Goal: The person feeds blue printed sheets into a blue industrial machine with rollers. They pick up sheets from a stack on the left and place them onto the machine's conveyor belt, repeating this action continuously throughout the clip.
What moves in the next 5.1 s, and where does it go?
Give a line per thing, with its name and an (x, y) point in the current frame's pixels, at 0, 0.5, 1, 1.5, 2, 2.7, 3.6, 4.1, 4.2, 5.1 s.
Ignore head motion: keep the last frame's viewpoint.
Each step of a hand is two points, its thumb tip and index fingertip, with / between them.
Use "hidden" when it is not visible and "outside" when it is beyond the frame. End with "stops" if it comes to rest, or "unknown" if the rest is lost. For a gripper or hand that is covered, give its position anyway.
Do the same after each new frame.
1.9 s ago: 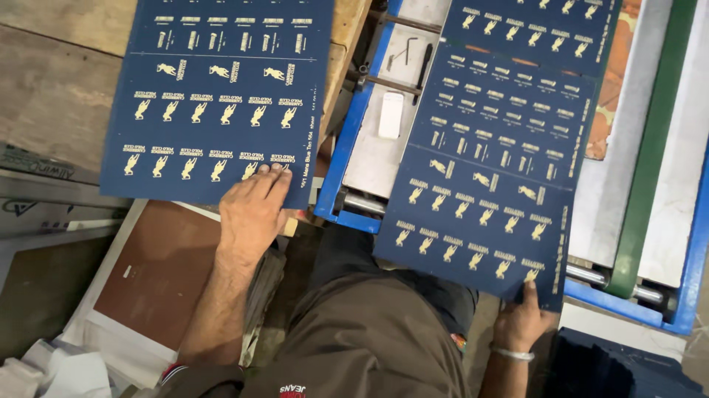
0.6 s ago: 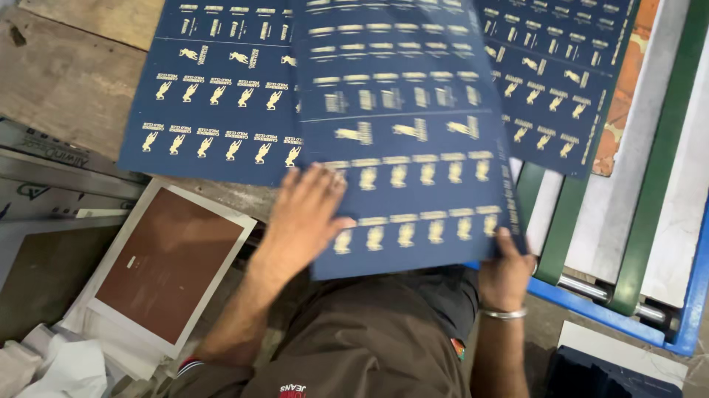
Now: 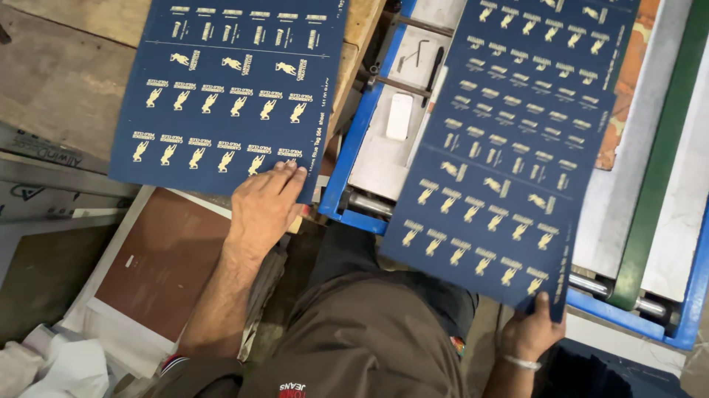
blue printed sheet: (501, 177) (506, 150) (519, 88) (519, 88) (519, 88) (519, 88) hidden hidden hidden hidden
blue printed sheet: (233, 57) (233, 57) (234, 70) (392, 115) (509, 161) (500, 146) outside stops
blue printed sheet: hidden hidden (211, 61) (211, 61) (211, 61) (211, 61) (336, 110) (509, 152) (513, 162) (519, 124)
left hand: (299, 202)/(302, 169) (298, 205)/(302, 172) (272, 187)/(274, 163) (349, 227)/(336, 178) (292, 196)/(286, 164) (291, 199)/(290, 168) (389, 256)/(389, 209) (297, 189)/(292, 157) (297, 194)/(294, 162) (300, 222)/(300, 189)
right hand: (543, 293)/(553, 282) (555, 258)/(563, 247) (461, 236)/(451, 222) (479, 224)/(495, 206) (546, 268)/(557, 260) (533, 246)/(538, 239) (449, 213)/(453, 196) (556, 253)/(567, 245) (551, 264)/(562, 256) (548, 231)/(548, 229)

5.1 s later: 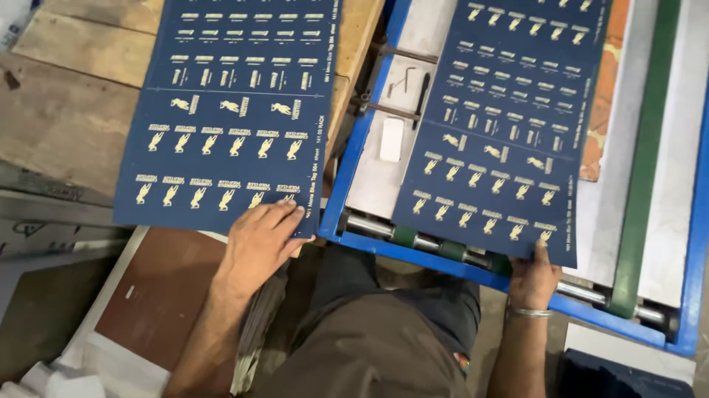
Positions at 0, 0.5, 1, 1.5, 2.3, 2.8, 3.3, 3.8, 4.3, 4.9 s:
blue printed sheet: (498, 144) (501, 85) (501, 85) (501, 85) (501, 85) hidden hidden hidden hidden hidden
blue printed sheet: (233, 99) (240, 101) (398, 124) (492, 178) (509, 43) (509, 43) (509, 43) (509, 43) (509, 43) hidden
blue printed sheet: hidden (230, 95) (230, 95) (230, 95) (231, 101) (326, 118) (498, 154) (479, 193) (493, 146) (496, 95)
blue printed sheet: hidden hidden hidden hidden hidden (231, 88) (231, 88) (231, 88) (231, 88) (308, 129)
left hand: (300, 242)/(300, 211) (252, 213)/(257, 180) (347, 249)/(334, 204) (291, 227)/(288, 187) (273, 225)/(280, 190) (386, 265)/(379, 216) (287, 205)/(282, 176) (298, 224)/(293, 190) (293, 226)/(294, 191) (390, 263)/(390, 225)
right hand: (541, 244)/(541, 242) (465, 249)/(455, 236) (493, 229)/(496, 218) (547, 289)/(557, 279) (499, 240)/(493, 234) (420, 236)/(421, 224) (558, 260)/(568, 250) (530, 305)/(542, 291) (534, 246)/(528, 245) (413, 237)/(405, 221)

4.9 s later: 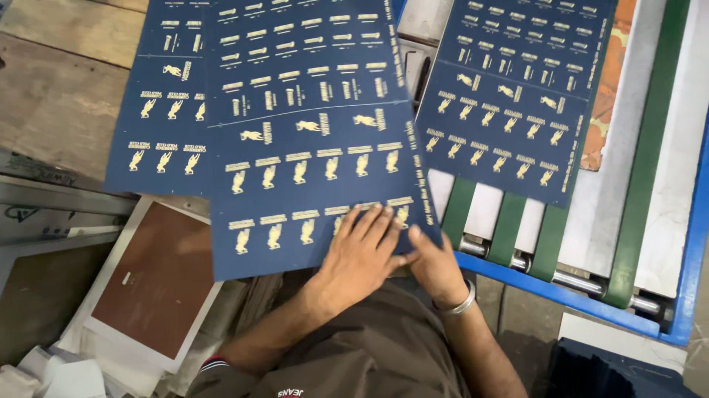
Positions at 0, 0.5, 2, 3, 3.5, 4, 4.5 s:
blue printed sheet: (312, 119) (501, 138) outside stops
blue printed sheet: (172, 77) (172, 77) (290, 104) (493, 177) (500, 153) (537, 82) (537, 82)
blue printed sheet: hidden hidden (235, 72) (235, 72) (235, 72) (228, 67) (357, 121)
left hand: (394, 258)/(395, 220) (296, 200)/(291, 166) (375, 230)/(377, 204) (297, 208)/(299, 179) (297, 213)/(300, 182) (256, 182)/(258, 161) (371, 250)/(364, 206)
right hand: (417, 231)/(410, 215) (566, 246)/(575, 238) (417, 245)/(408, 219) (547, 295)/(554, 286) (554, 265)/(559, 257) (484, 242)/(474, 231) (463, 229)/(464, 216)

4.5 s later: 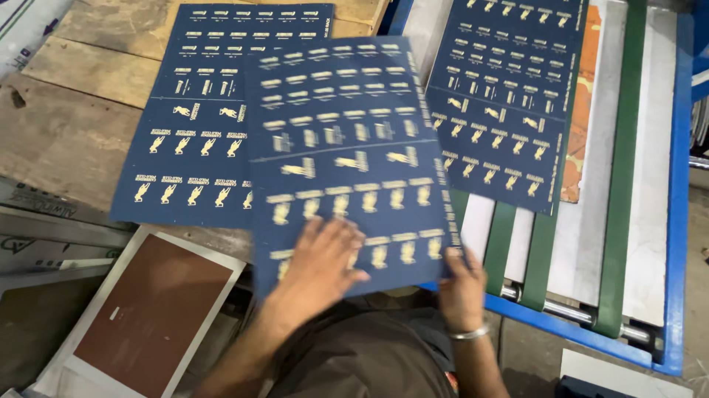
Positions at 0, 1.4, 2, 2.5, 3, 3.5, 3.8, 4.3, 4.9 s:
blue printed sheet: (349, 155) (489, 164) (518, 40) (518, 40) (518, 40) (518, 40) (518, 40) hidden hidden
blue printed sheet: (205, 108) (205, 108) (344, 142) (479, 160) (477, 199) (490, 163) (516, 45) stops
blue printed sheet: hidden hidden (226, 96) (226, 96) (226, 96) (226, 96) (260, 97) (356, 127) (493, 161)
left hand: (365, 275)/(357, 233) (288, 247)/(291, 212) (401, 288)/(398, 243) (300, 224)/(293, 194) (297, 234)/(300, 200) (295, 236)/(296, 203) (264, 228)/(265, 196) (383, 267)/(388, 232) (294, 219)/(295, 191)
right hand: (452, 254)/(452, 241) (528, 259)/(527, 256) (398, 267)/(395, 243) (533, 263)/(546, 254) (516, 324)/(525, 315) (523, 262)/(528, 258) (481, 261)/(471, 253) (402, 251)/(396, 231) (547, 265)/(556, 258)

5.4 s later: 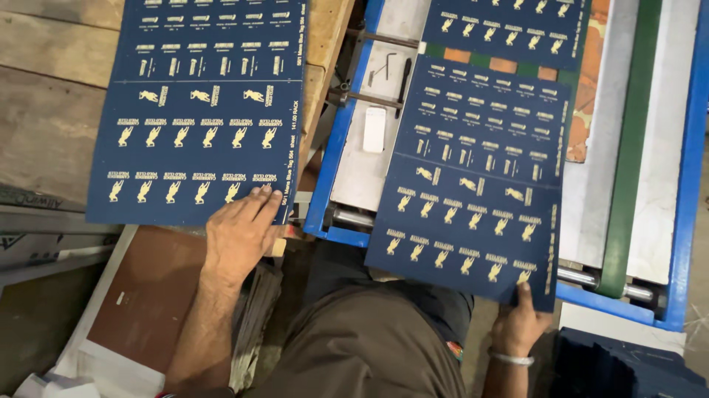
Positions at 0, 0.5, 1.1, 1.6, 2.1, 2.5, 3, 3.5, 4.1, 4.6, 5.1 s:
blue printed sheet: (473, 177) (492, 123) (505, 18) (505, 18) (505, 18) (505, 18) hidden hidden hidden hidden hidden
blue printed sheet: (203, 88) (203, 88) (317, 127) (493, 156) (474, 173) (480, 132) (488, 14) (488, 14) (488, 14) (488, 14) hidden
blue printed sheet: hidden hidden (207, 86) (207, 86) (207, 86) (207, 86) (307, 115) (475, 133) (469, 179) (485, 132) (509, 2)
blue printed sheet: hidden hidden hidden hidden hidden hidden (206, 78) (206, 78) (206, 78) (206, 78) (282, 103)
left hand: (278, 223)/(277, 192) (276, 226)/(278, 195) (382, 279)/(381, 232) (277, 208)/(276, 179) (279, 225)/(278, 191) (270, 223)/(274, 189) (386, 259)/(386, 221) (278, 204)/(268, 171) (283, 216)/(285, 183) (286, 221)/(288, 185) (355, 232)/(360, 201)
right hand: (524, 284)/(535, 273) (503, 230)/(499, 227) (414, 245)/(416, 222) (552, 258)/(560, 253) (526, 281)/(541, 270) (513, 233)/(509, 227) (398, 246)/(393, 223) (544, 238)/(558, 232) (524, 293)/(532, 283) (517, 232)/(514, 230) (408, 239)/(395, 214)

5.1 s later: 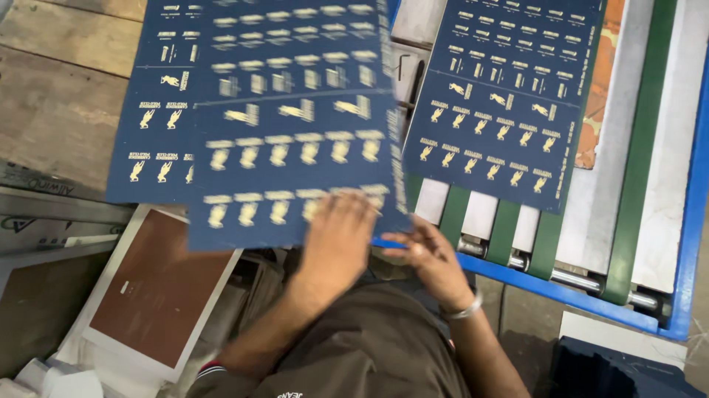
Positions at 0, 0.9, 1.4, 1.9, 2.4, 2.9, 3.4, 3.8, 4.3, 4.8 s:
blue printed sheet: (296, 105) (491, 168) (487, 160) (514, 90) (514, 90) (514, 90) (514, 90) hidden hidden hidden
blue printed sheet: (161, 83) (161, 83) (161, 83) (221, 75) (390, 108) (502, 154) (477, 178) (503, 139) (650, 84) (650, 84)
blue printed sheet: hidden hidden hidden (225, 67) (225, 67) (225, 67) (225, 67) (225, 67) (242, 82) (264, 98)
left hand: (362, 234)/(368, 203) (289, 210)/(293, 179) (290, 216)/(293, 181) (242, 188)/(246, 161) (376, 327)/(392, 292) (325, 299)/(331, 290) outside/(446, 394) (332, 217)/(320, 164) (293, 200)/(286, 181) (286, 209)/(288, 179)
right hand: (415, 242)/(403, 217) (546, 281)/(553, 272) (538, 270)/(545, 261) (478, 238)/(469, 228) (473, 221)/(474, 215) (549, 270)/(557, 259) (536, 293)/(545, 286) (555, 236)/(566, 227) (498, 226)/(491, 216) (397, 235)/(386, 212)

